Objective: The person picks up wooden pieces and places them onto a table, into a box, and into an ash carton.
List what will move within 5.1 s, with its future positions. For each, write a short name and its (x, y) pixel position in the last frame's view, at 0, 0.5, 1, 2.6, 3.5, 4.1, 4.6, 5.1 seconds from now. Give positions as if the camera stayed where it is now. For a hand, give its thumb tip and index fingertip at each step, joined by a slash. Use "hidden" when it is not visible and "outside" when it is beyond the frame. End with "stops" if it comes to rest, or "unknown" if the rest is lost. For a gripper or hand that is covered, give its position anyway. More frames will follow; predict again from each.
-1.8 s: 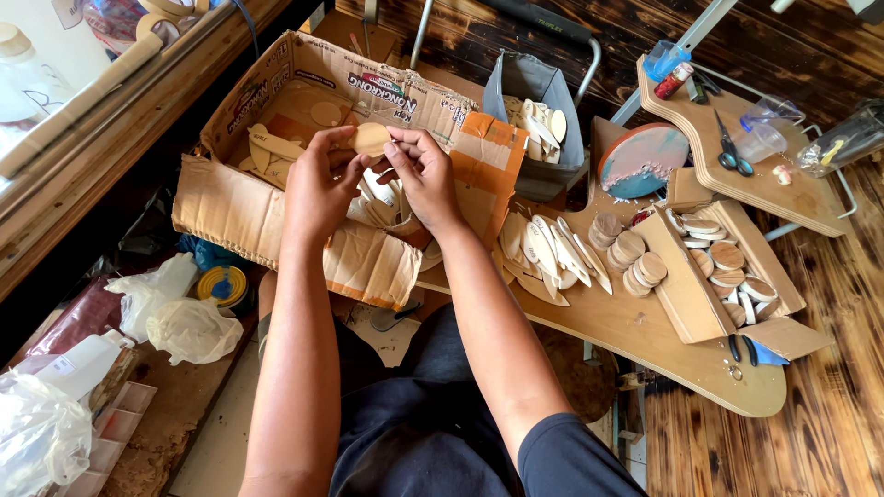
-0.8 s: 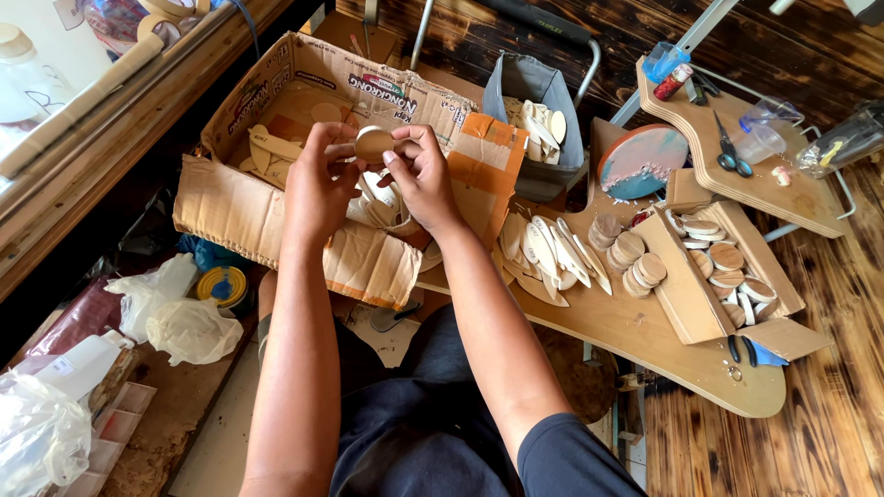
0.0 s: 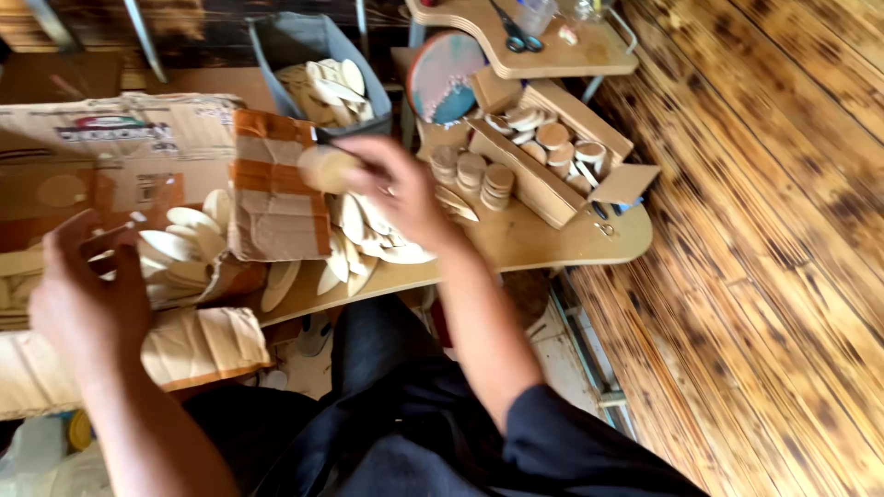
light round wooden disc: (329, 168) (579, 170) (574, 179) stops
pale oval wooden piece: hidden hidden hidden (156, 162) (171, 149) (148, 199) (142, 206) (140, 210)
left hand: (120, 235)/(94, 221) (111, 237)/(114, 241) outside/(20, 243) unknown
right hand: (348, 178)/(342, 143) (590, 177)/(584, 150) (569, 195)/(579, 189) (203, 164)/(188, 169) (218, 152)/(205, 151) (186, 187)/(180, 201) (175, 203)/(158, 198) (182, 217)/(165, 194)

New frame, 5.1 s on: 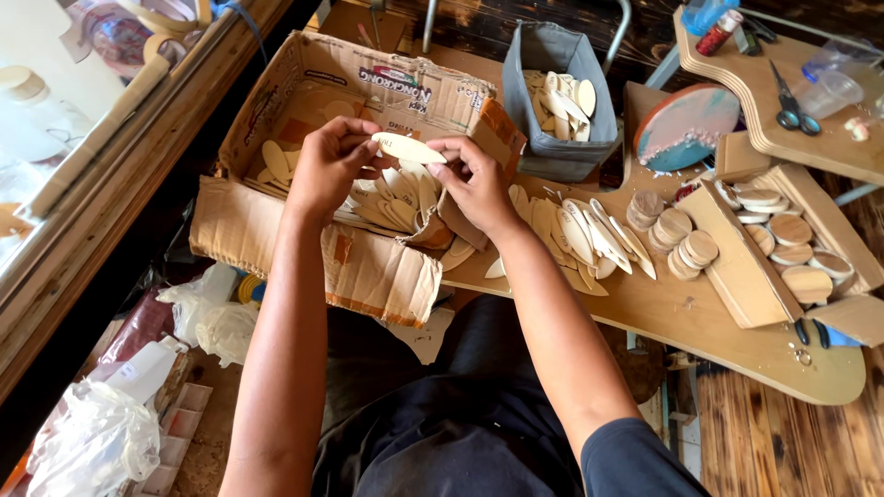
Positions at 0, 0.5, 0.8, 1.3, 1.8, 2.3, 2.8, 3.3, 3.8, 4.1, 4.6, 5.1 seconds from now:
pale oval wooden piece: (407, 148) (402, 156) (396, 156) (398, 156) (393, 158) (388, 155) (378, 147) (379, 136) (382, 145) (382, 138) (557, 77) hidden
left hand: (380, 144)/(381, 130) (378, 143)/(377, 131) (385, 144)/(373, 132) (381, 142)/(380, 123) (385, 158)/(382, 130) (386, 160)/(392, 147) (373, 140)/(371, 118) (375, 139)/(374, 122) (385, 139)/(373, 126) (378, 143)/(368, 107) (355, 126)/(360, 115) (351, 119)/(359, 129)
right hand: (429, 165)/(427, 143) (414, 176)/(417, 169) (413, 174)/(414, 172) (405, 183)/(410, 172) (393, 183)/(402, 172) (391, 164)/(391, 157) (397, 177)/(385, 161) (398, 173)/(394, 167) (397, 172)/(395, 169) (404, 175)/(404, 154) (565, 101)/(577, 81) (429, 136)/(421, 135)

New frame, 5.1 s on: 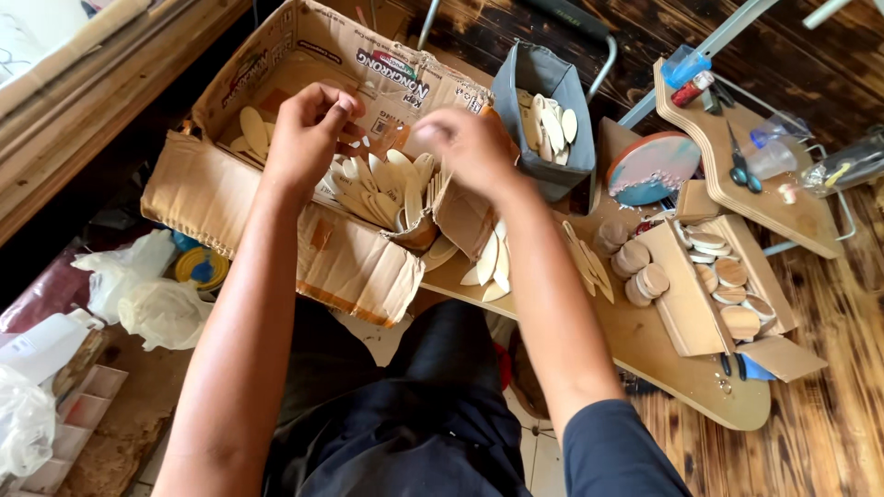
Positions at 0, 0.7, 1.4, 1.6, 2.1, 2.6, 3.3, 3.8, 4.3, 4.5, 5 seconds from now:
pale oval wooden piece: hidden (410, 132) (397, 124) (398, 123) (391, 126) (388, 118) (386, 119) (380, 123) stops
left hand: (348, 100)/(356, 112) (365, 120)/(369, 107) (367, 104)/(371, 105) (367, 104)/(368, 108) (366, 116)/(367, 99) (364, 118)/(366, 100) (359, 107)/(355, 95) (370, 118)/(363, 86) (367, 111)/(362, 84) (364, 112)/(360, 81) (380, 137)/(375, 80)
right hand: (424, 133)/(414, 130) (420, 118)/(419, 121) (435, 124)/(425, 146) (431, 124)/(428, 146) (420, 136)/(419, 126) (422, 132)/(418, 124) (418, 140)/(416, 138) (391, 161)/(395, 150) (389, 166)/(394, 149) stops

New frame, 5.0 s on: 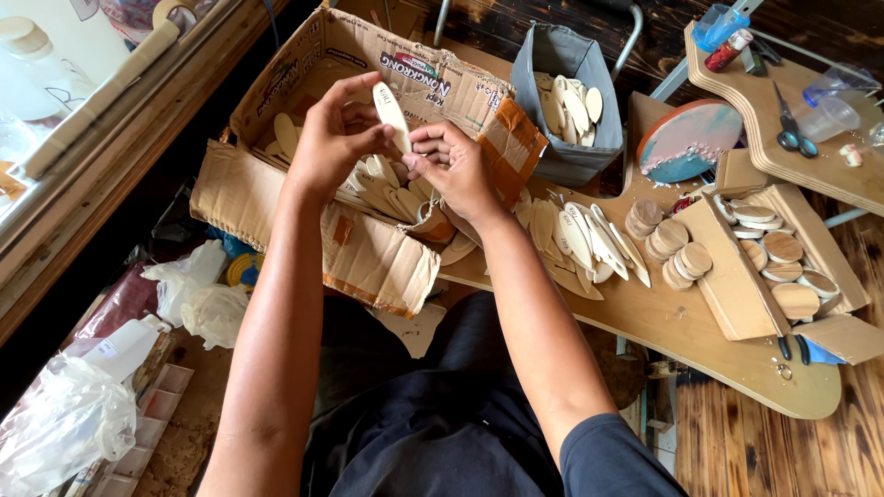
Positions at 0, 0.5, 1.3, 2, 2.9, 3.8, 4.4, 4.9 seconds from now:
pale oval wooden piece: (392, 117) (392, 119) (391, 112) (392, 115) (390, 124) (515, 167) (576, 234) hidden
left hand: (393, 132)/(384, 78) (384, 119)/(380, 83) (383, 116)/(370, 85) (378, 109)/(377, 96) (384, 110)/(381, 102) (374, 96)/(380, 98) (351, 82)/(358, 110) (338, 83)/(344, 107)
right hand: (404, 162)/(411, 141) (405, 158)/(416, 140) (417, 146)/(417, 133) (415, 148)/(417, 137) (401, 164)/(402, 145) (530, 201)/(539, 180) (599, 215)/(587, 207) (381, 178)/(392, 169)

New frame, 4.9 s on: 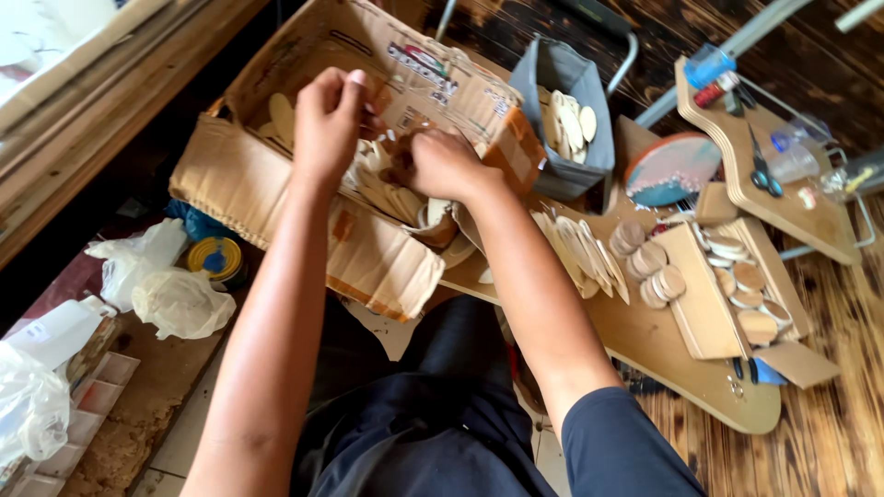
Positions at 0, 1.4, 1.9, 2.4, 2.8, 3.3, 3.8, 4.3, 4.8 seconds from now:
pale oval wooden piece: hidden (405, 112) (403, 112) (406, 116) (404, 119) (403, 128) stops
left hand: (359, 72)/(361, 98) (383, 88)/(384, 75) (376, 82)/(381, 76) (369, 88)/(376, 76) (369, 86)/(374, 81) (381, 112)/(386, 97) (379, 106)/(380, 99) (383, 102)/(378, 91) (380, 103)/(378, 90)
right hand: (386, 175)/(396, 166) (416, 147)/(421, 115) (414, 149)/(421, 126) (421, 148)/(428, 127) (419, 150)/(427, 130) (407, 154)/(410, 129) (406, 159)/(408, 136) (410, 159)/(413, 129) (416, 154)/(420, 129)

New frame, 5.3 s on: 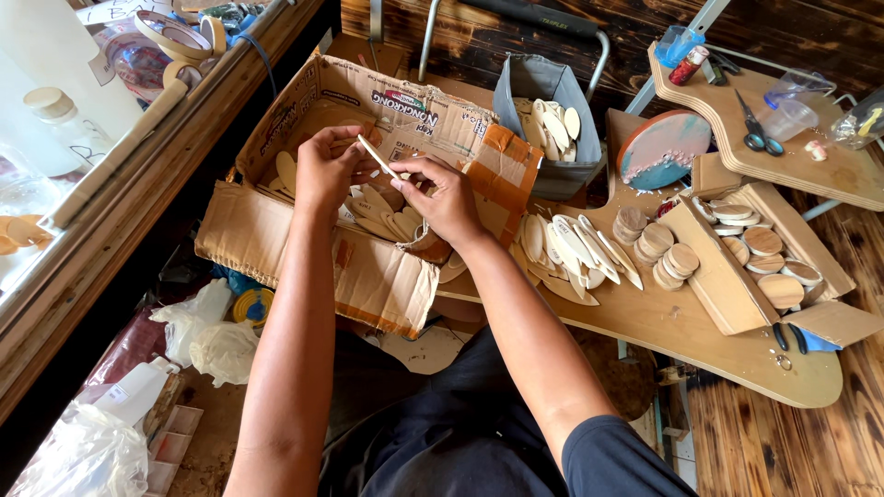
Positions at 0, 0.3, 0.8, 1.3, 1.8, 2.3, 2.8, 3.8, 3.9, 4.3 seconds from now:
pale oval wooden piece: (378, 156) (384, 153) (412, 143) (542, 130) hidden hidden hidden hidden hidden hidden
brown round wooden disc: hidden hidden hidden hidden hidden (387, 144) (386, 140) (396, 149) (409, 148) (472, 193)
left hand: (363, 143)/(360, 131) (358, 131)/(356, 126) (348, 125)/(360, 145) (308, 127)/(320, 128) (304, 126)/(316, 124) (344, 139)/(352, 134) (360, 135)/(367, 125) (362, 133)/(379, 127) (376, 153)/(392, 131) (456, 211)/(454, 174)
right hand: (394, 181)/(388, 165) (398, 174)/(397, 159) (441, 153)/(438, 147) (558, 114)/(563, 102) (387, 201)/(384, 193) (395, 157)/(389, 145) (403, 153)/(392, 129) (404, 167)/(406, 140) (412, 166)/(424, 136) (474, 213)/(497, 177)

